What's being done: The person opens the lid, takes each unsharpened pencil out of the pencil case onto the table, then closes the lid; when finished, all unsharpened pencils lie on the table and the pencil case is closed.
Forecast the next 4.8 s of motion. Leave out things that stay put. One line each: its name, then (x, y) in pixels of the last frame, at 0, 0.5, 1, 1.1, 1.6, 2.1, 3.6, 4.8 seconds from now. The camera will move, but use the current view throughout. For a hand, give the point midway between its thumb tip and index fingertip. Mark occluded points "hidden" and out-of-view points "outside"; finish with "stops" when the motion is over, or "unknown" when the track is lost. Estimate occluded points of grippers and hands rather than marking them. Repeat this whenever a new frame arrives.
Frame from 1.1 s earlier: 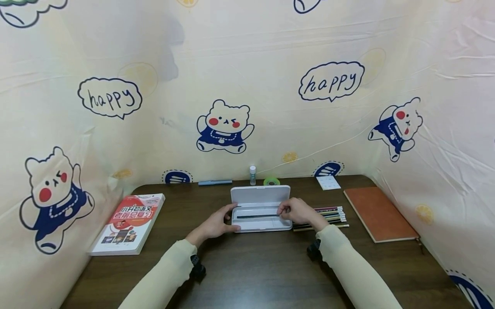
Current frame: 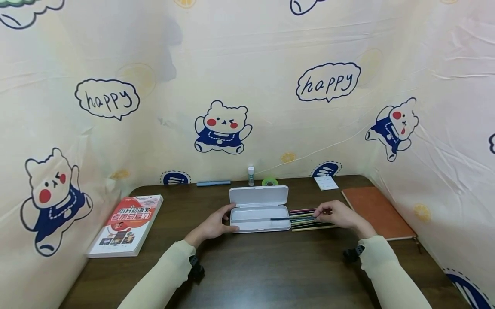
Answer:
dark unsharpened pencil: (294, 218) (312, 225) (316, 229) stops
right hand: (309, 218) (324, 225) (329, 229) (329, 228) (327, 227) (313, 216) (279, 200) (279, 209)

